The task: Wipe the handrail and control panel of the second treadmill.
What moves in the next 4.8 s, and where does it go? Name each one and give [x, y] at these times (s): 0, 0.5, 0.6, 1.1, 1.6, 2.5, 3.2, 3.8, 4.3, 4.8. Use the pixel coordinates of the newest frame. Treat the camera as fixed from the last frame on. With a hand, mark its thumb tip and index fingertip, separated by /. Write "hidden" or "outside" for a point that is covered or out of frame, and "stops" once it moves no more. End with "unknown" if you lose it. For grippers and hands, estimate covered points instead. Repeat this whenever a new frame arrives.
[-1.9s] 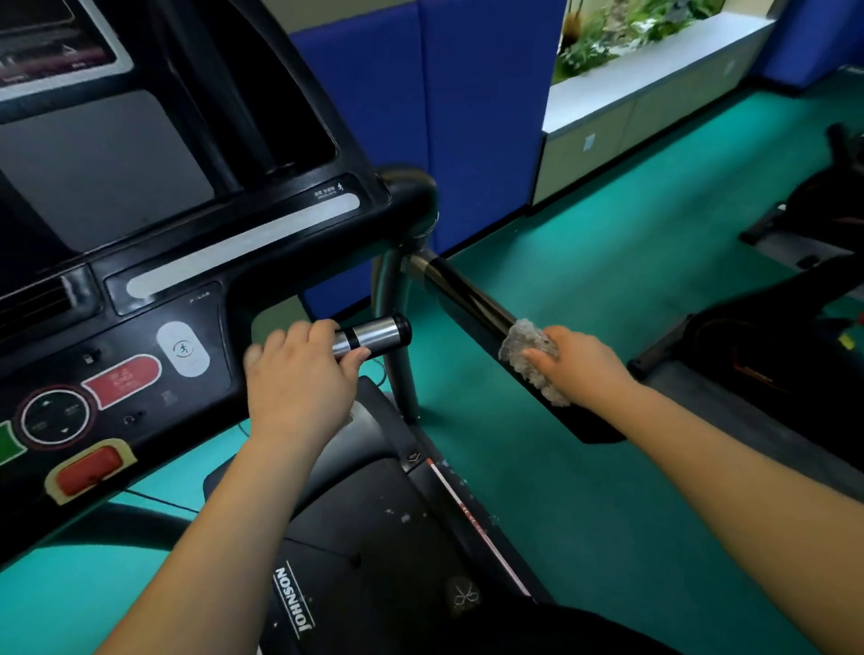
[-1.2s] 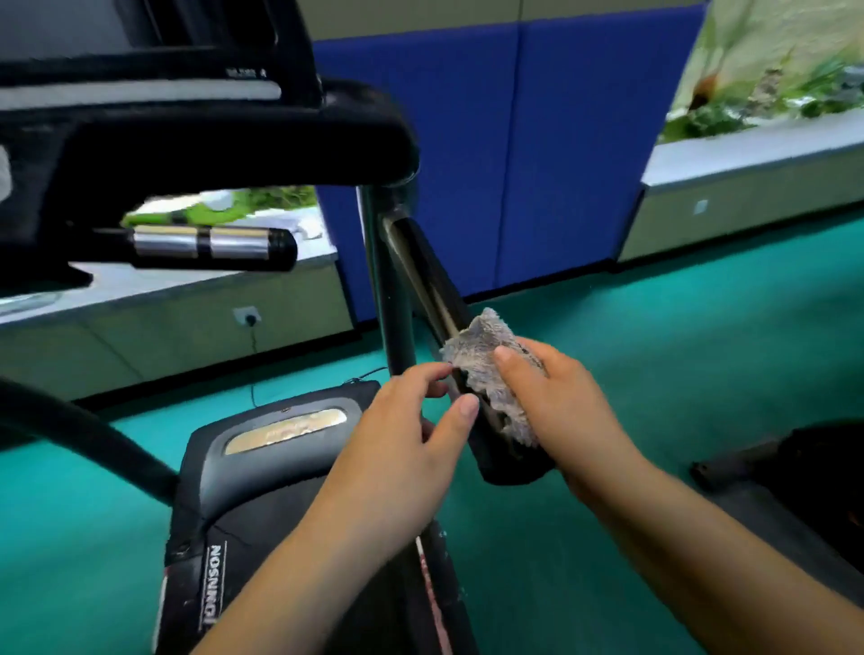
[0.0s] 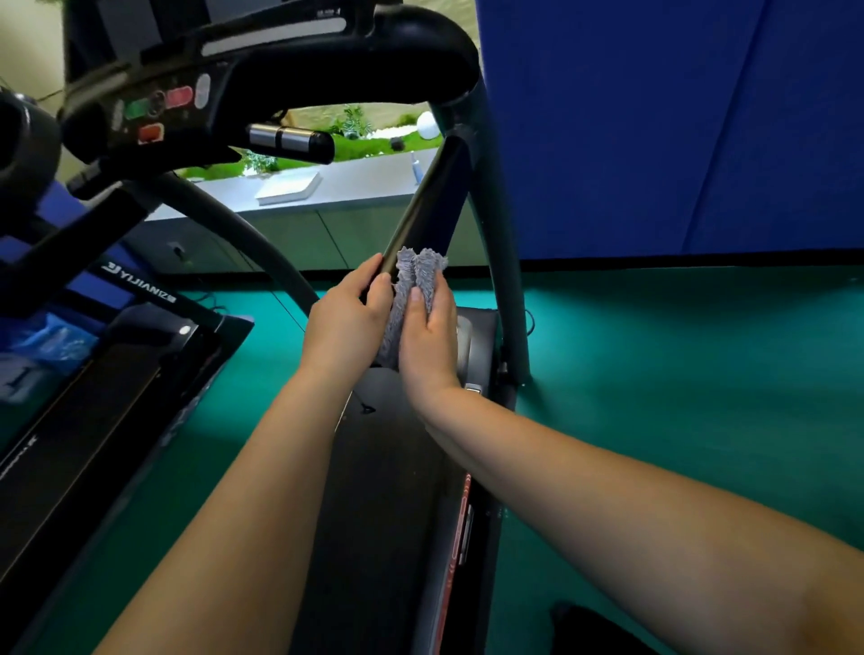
gray cleaning cloth: [412, 286] [443, 190] [450, 174] [458, 196] [364, 192] [349, 275] [402, 206] [427, 174] [416, 276] [383, 316]
left hand: [381, 272]/[382, 252] [393, 270]/[384, 255] [396, 266]/[383, 254] [400, 262]/[388, 249] [326, 167]/[367, 187] [325, 284]/[362, 265] [392, 203]/[413, 194] [421, 174]/[455, 183] [411, 272]/[449, 275] [367, 289]/[399, 287]
right hand: [416, 289]/[431, 264] [451, 185]/[453, 183] [456, 173]/[460, 174] [459, 175]/[451, 188] [363, 142]/[344, 134] [409, 208]/[410, 184] [415, 197]/[424, 172] [419, 197]/[426, 177] [414, 193]/[428, 170] [415, 195]/[432, 173]

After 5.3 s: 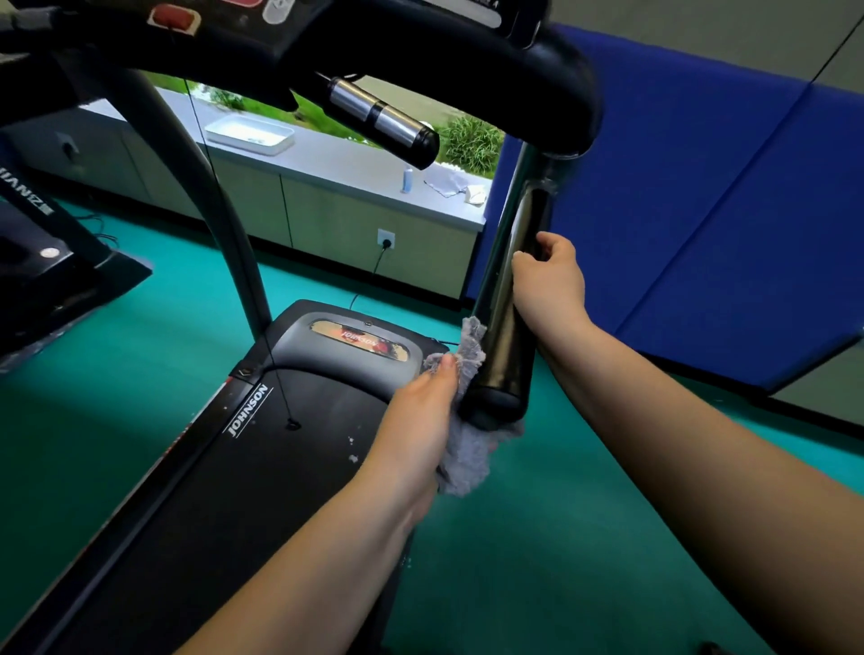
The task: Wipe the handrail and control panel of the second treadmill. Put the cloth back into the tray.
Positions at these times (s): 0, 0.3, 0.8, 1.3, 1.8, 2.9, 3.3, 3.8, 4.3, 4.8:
gray cleaning cloth: [467, 412] [442, 471] outside hidden hidden hidden hidden hidden hidden outside
left hand: [453, 353]/[488, 382] [424, 432]/[455, 422] outside unknown
right hand: [523, 254]/[540, 231] [536, 282]/[542, 261] outside outside unknown

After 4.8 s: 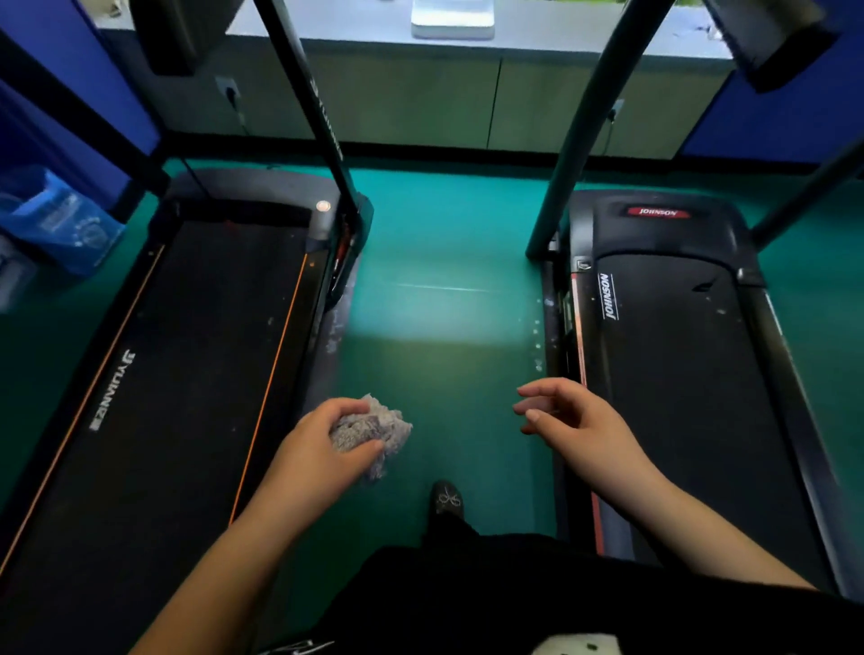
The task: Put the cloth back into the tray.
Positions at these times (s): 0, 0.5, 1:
gray cleaning cloth: [373, 431] [350, 188] [382, 62]
left hand: [383, 444]/[374, 407] [358, 194]/[354, 171] [385, 67]/[384, 55]
right hand: [529, 415]/[519, 395] [483, 191]/[475, 174] [502, 83]/[498, 73]

